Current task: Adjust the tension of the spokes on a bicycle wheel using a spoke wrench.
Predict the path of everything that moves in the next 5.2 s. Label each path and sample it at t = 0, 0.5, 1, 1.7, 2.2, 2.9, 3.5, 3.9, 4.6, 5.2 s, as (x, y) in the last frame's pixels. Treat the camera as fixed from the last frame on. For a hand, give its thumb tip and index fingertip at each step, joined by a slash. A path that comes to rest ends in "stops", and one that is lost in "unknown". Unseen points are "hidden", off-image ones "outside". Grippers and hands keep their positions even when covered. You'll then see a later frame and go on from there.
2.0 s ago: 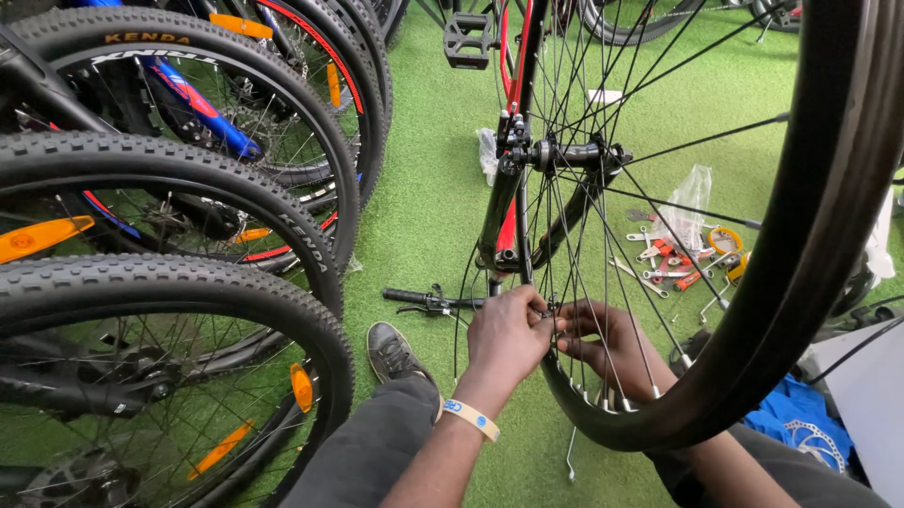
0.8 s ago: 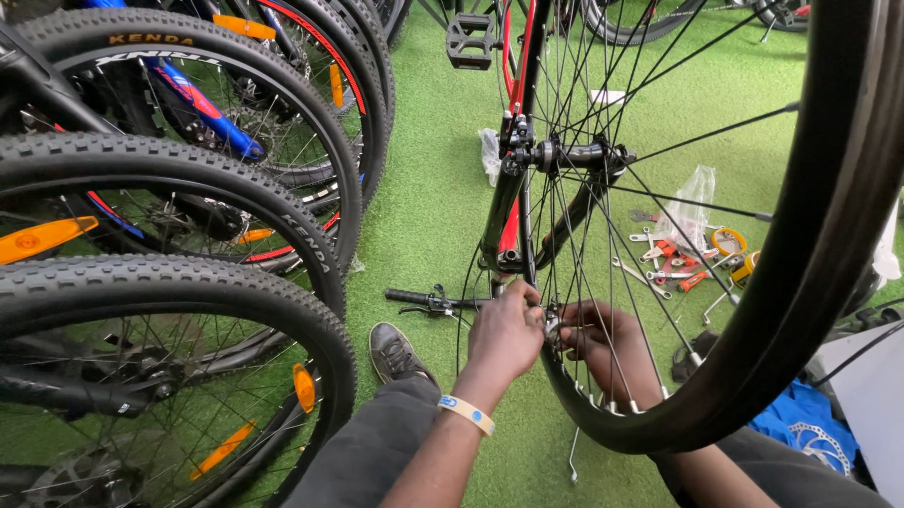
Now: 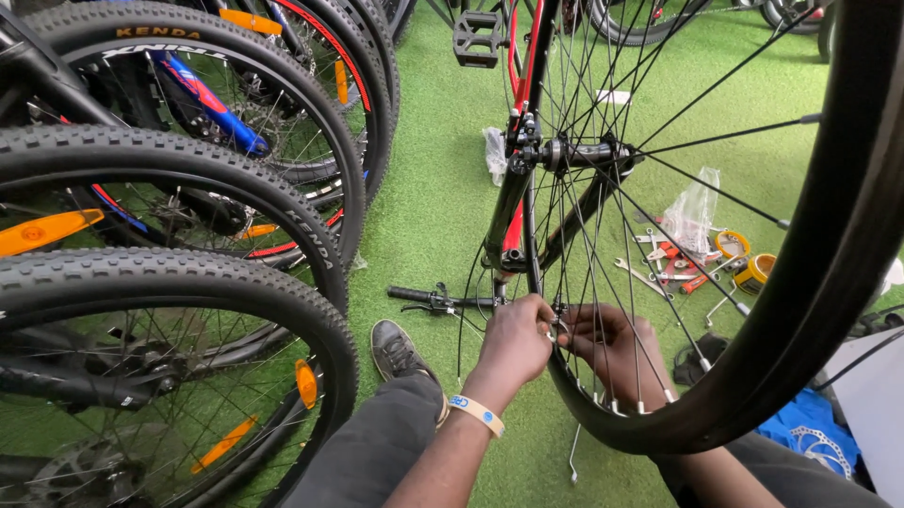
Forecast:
left hand: (549, 332)/(557, 329) (549, 329)/(559, 326) (554, 334)/(561, 326) (547, 333)/(547, 336) (577, 340)/(550, 329) (568, 328)/(560, 324) (566, 299)/(547, 297) (557, 319)/(563, 313) (550, 332)/(557, 331) (552, 339)/(550, 342)
right hand: (560, 334)/(565, 317) (555, 341)/(560, 321) (573, 341)/(566, 316) (563, 340)/(566, 323) (554, 349)/(556, 324) (563, 352)/(562, 337) (572, 334)/(583, 311) (565, 333)/(573, 316) (560, 337)/(568, 321) (562, 340)/(563, 322)

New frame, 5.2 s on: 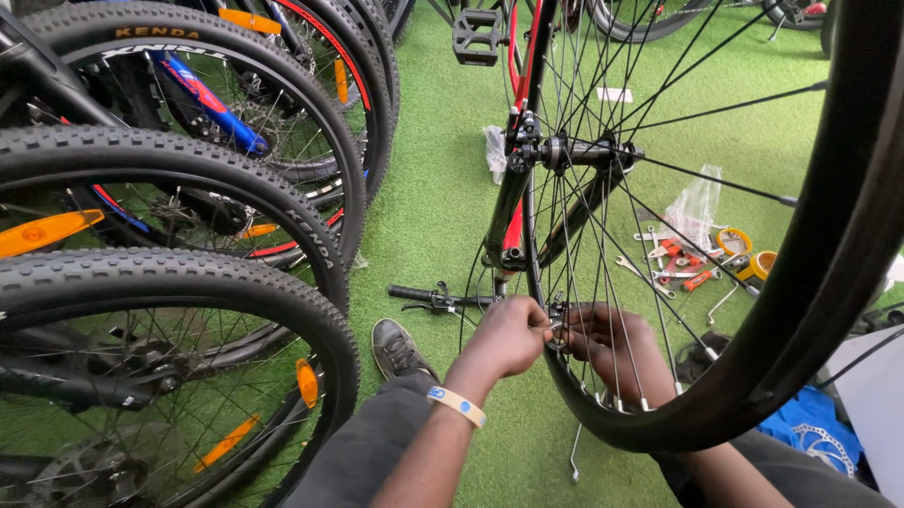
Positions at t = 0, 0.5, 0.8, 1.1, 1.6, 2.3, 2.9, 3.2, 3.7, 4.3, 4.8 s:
small silver spoke wrench: (557, 333) (559, 330) (565, 330) (560, 323) (564, 340) (563, 337) (568, 345) (583, 355) (580, 339) (569, 335) (564, 336)
left hand: (551, 337)/(549, 340) (570, 338)/(556, 325) (568, 339)/(553, 325) (565, 333)/(555, 318) (559, 339)/(558, 320) (561, 315)/(555, 326) (547, 317)/(552, 308) (565, 326)/(554, 309) (554, 331)/(560, 333) (562, 337)/(552, 332) (557, 334)/(550, 328)
right hand: (561, 339)/(562, 320) (562, 353)/(558, 326) (570, 339)/(564, 319) (569, 336)/(565, 316) (564, 342)/(570, 330) (570, 346)/(563, 325) (580, 349)/(559, 334) (581, 352)/(581, 338) (580, 341)/(579, 327) (563, 334)/(561, 315) (563, 337)/(558, 321)

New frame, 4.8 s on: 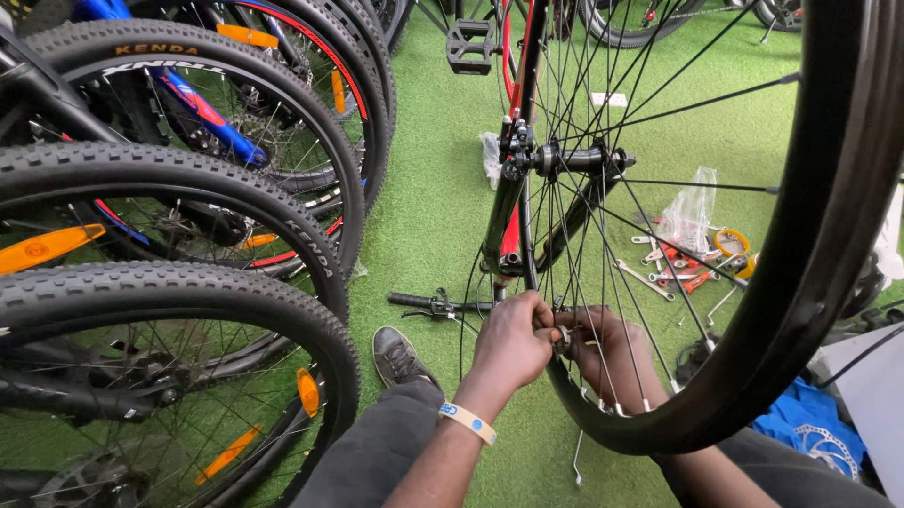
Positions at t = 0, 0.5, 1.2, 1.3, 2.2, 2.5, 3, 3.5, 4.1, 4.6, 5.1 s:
left hand: (555, 336)/(548, 329) (557, 341)/(554, 333) (571, 342)/(547, 337) (573, 336)/(549, 346) (570, 338)/(557, 335) (559, 333)/(551, 324) (562, 348)/(553, 325) (568, 341)/(552, 338) (568, 334)/(552, 327) (563, 321)/(551, 326) (554, 319)/(553, 308)
right hand: (562, 339)/(556, 323) (566, 349)/(562, 326) (557, 344)/(557, 331) (558, 338)/(556, 328) (547, 357)/(563, 345) (548, 362)/(554, 343) (560, 345)/(555, 333) (562, 345)/(562, 330) (568, 359)/(561, 335) (554, 347)/(555, 325) (577, 335)/(580, 319)

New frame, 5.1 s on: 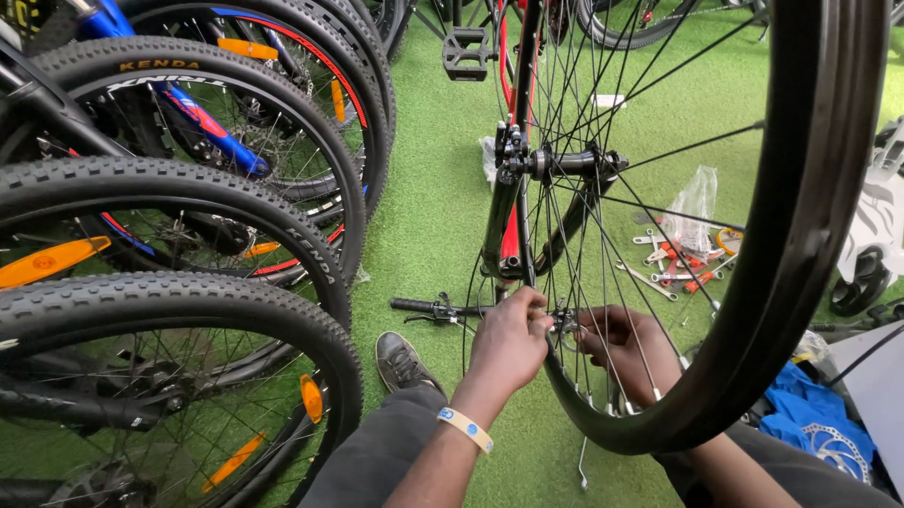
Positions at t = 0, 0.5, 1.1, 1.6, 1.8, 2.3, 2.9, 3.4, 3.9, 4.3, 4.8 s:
small silver spoke wrench: (561, 325) (557, 335) (551, 347) (555, 340) (554, 336) (552, 341) (547, 338) (557, 342) (552, 342) stops
left hand: (549, 323)/(549, 312) (542, 331)/(548, 334) (550, 334)/(544, 345) (550, 333)/(547, 322) (544, 346)/(550, 326) (546, 343)/(546, 322) (552, 347)/(540, 330) (543, 351)/(552, 316) (543, 342)/(545, 323) (539, 341)/(539, 324) (540, 329)/(546, 315)
right hand: (574, 339)/(577, 323) (559, 354)/(571, 331) (557, 354)/(558, 332) (556, 342)/(551, 325) (556, 338)/(570, 336) (556, 347)/(550, 328) (541, 358)/(549, 339) (564, 334)/(556, 331) (553, 356)/(548, 343) (547, 341)/(547, 330) (551, 341)/(545, 326)

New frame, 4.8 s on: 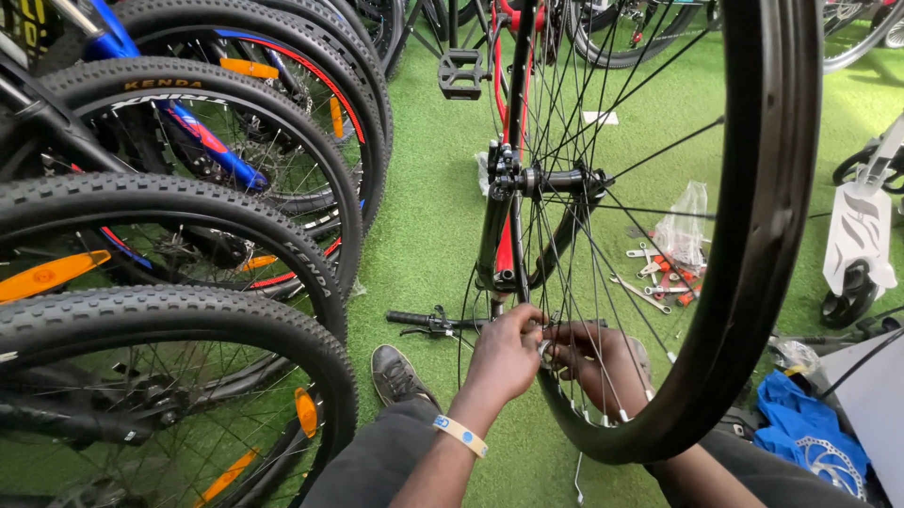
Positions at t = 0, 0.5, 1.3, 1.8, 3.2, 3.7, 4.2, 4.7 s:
left hand: (539, 338)/(545, 325) (551, 345)/(549, 343) (543, 345)/(548, 338) (536, 363)/(544, 346) (548, 353)/(532, 347) (554, 352)/(538, 342) (549, 349)/(544, 351) (547, 343)/(536, 345)
right hand: (550, 351)/(544, 336) (564, 354)/(566, 344) (546, 360)/(555, 350) (543, 356)/(539, 345) (550, 368)/(544, 345) (566, 366)/(537, 349) (553, 370)/(549, 340) (553, 365)/(545, 344)

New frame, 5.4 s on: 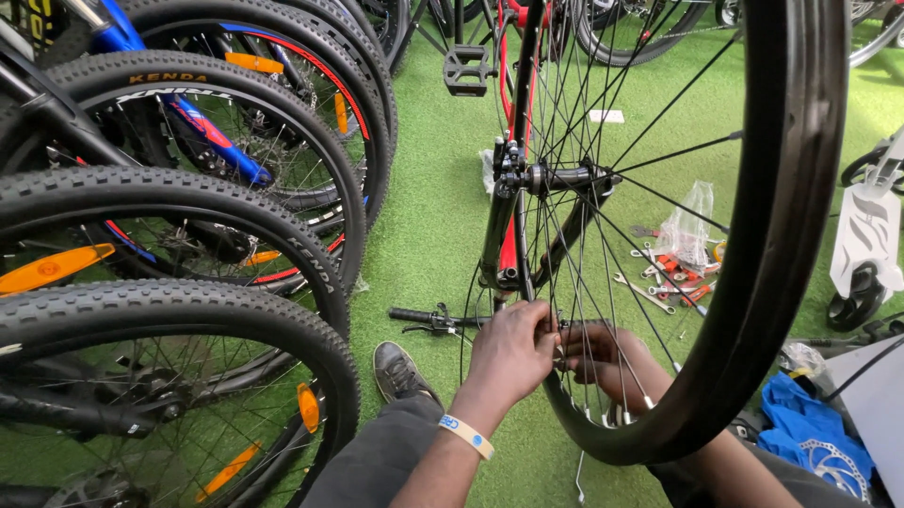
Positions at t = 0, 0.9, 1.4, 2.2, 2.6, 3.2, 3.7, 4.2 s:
small silver spoke wrench: (558, 353) (552, 358) (556, 358) (553, 351) (576, 350) (562, 353) stops
left hand: (556, 343)/(547, 340) (556, 342)/(545, 330) (562, 351)/(544, 342) (554, 339)/(545, 336) (551, 334)/(547, 302) (544, 348)/(551, 331) stops
right hand: (564, 367)/(555, 349) (551, 359)/(547, 340) (563, 374)/(549, 352) (562, 353)/(551, 343) (573, 353)/(573, 340) (557, 358)/(557, 339) (559, 348)/(557, 335) (561, 347)/(558, 333)

